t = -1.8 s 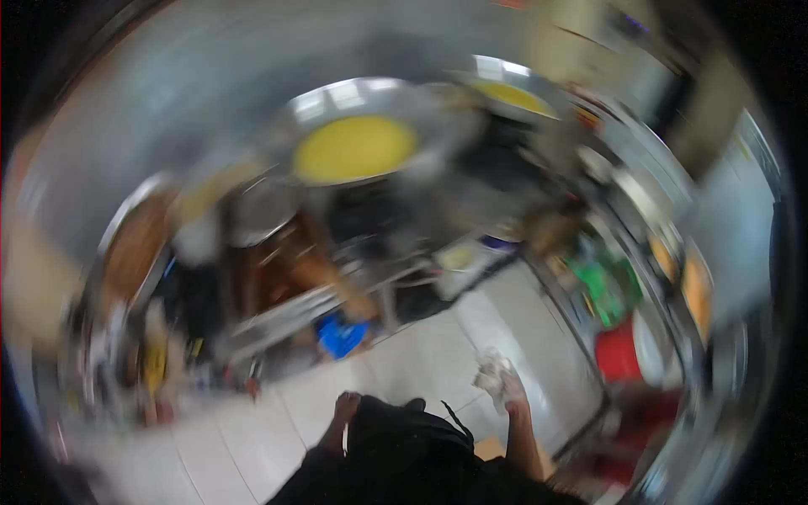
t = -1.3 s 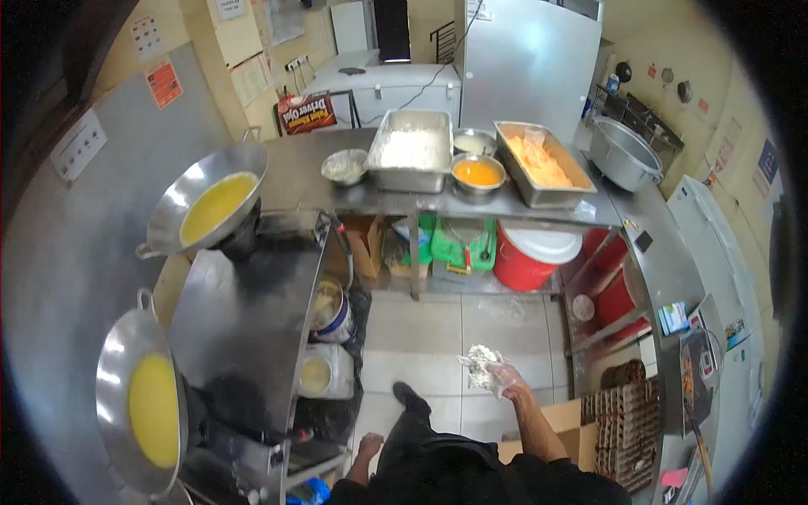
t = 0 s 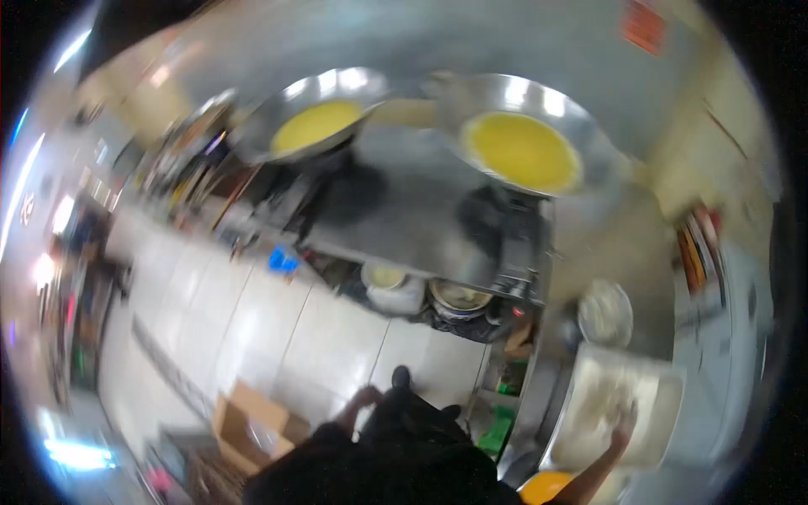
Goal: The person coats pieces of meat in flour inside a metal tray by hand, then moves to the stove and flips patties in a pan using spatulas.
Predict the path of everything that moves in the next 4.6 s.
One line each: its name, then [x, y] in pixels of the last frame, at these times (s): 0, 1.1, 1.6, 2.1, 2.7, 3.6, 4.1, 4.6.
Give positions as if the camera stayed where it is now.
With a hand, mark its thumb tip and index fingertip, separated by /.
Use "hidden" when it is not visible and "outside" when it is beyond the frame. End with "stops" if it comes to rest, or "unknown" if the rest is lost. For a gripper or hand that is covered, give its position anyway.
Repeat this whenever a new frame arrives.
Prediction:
flour-coated meat pieces: [614, 409] [226, 255] [158, 154] [164, 146] [168, 150] hidden hidden hidden
left hand: [381, 399]/[381, 398] [234, 400]/[236, 403] [237, 359]/[240, 362] [197, 325]/[201, 326] [176, 299]/[178, 301] [212, 336]/[219, 339] [259, 372]/[263, 370] [246, 370]/[251, 371]
right hand: [621, 411]/[632, 400] [228, 252]/[227, 241] [158, 153]/[159, 148] [162, 149]/[164, 145] [167, 148]/[169, 142] [173, 249]/[173, 249] [193, 295]/[194, 294] [186, 346]/[187, 349]

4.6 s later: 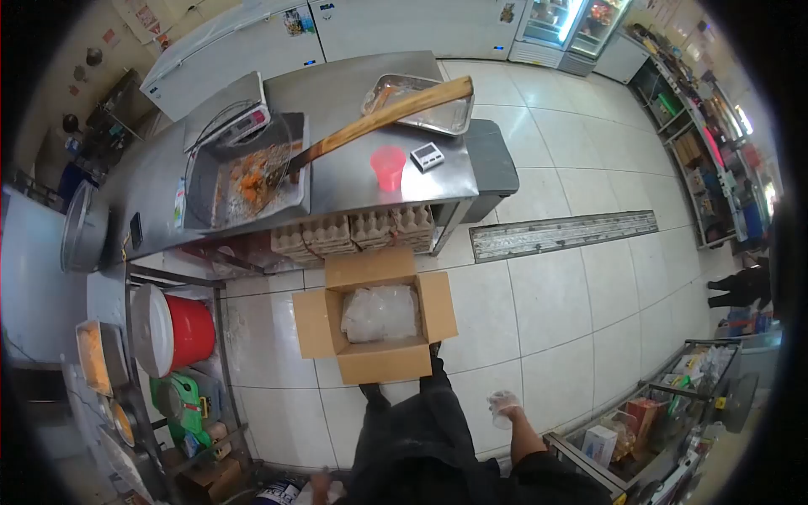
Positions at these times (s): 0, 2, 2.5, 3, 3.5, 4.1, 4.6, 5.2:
left hand: [333, 472]/[329, 471] [255, 483]/[256, 480] [243, 488]/[246, 487] outside [239, 499]/[240, 498] [234, 502]/[235, 500] [217, 504]/[220, 504] [122, 477]/[120, 484]
right hand: [489, 407]/[489, 401] [118, 479]/[108, 474] [142, 465]/[141, 463] [144, 474]/[137, 473] [138, 464]/[137, 456] [142, 481]/[137, 477] [133, 476]/[135, 477] [125, 473]/[128, 473]

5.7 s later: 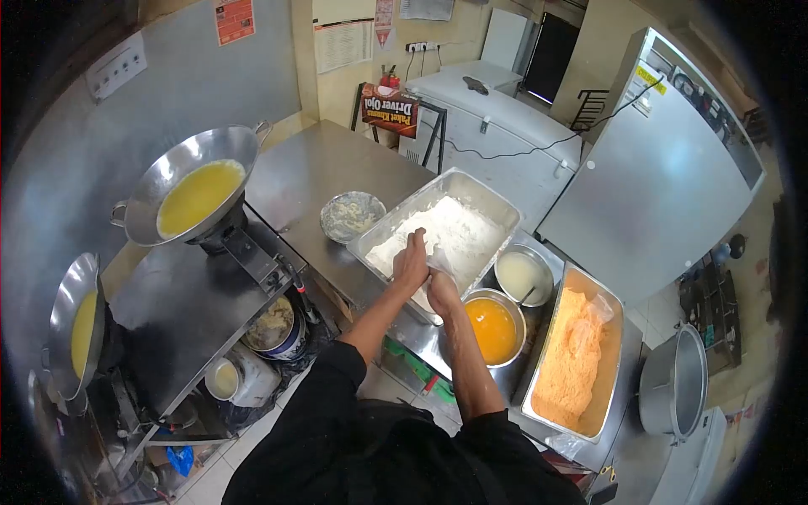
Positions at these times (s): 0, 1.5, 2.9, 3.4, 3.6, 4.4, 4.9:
left hand: [423, 259]/[419, 233] [416, 273]/[402, 258] outside outside outside unknown
right hand: [426, 269]/[424, 255] [447, 314]/[441, 309] outside [80, 452]/[84, 450] [78, 456]/[81, 457] unknown

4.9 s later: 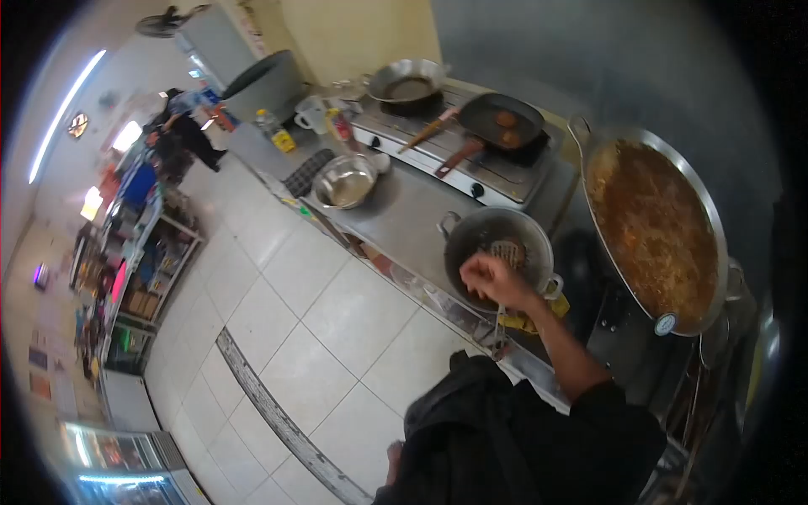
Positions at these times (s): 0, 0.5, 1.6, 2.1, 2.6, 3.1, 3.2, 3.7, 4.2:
pink spatula with wooden handle: [429, 129] [429, 129] [452, 96] [486, 115] [497, 102] [509, 112] [502, 117] [493, 119] [491, 97]
round brown patty: [505, 119] [505, 119] [505, 119] [505, 119] [507, 114] [497, 124] [488, 122] [486, 115] [483, 98]
round brown patty: [509, 138] [509, 138] [509, 138] [509, 138] [509, 138] [484, 131] [477, 129] [450, 109] [430, 83]
left hand: [407, 439]/[405, 438] [369, 273]/[373, 275] [396, 180]/[401, 189] [435, 149]/[444, 156] stops
right hand: [467, 282]/[466, 279] [522, 242]/[521, 240] [426, 109]/[437, 98] [469, 115]/[479, 109] [480, 104]/[487, 99] [504, 106]/[510, 112] [499, 110]/[502, 119] [495, 110]/[493, 116] [485, 90]/[488, 97]

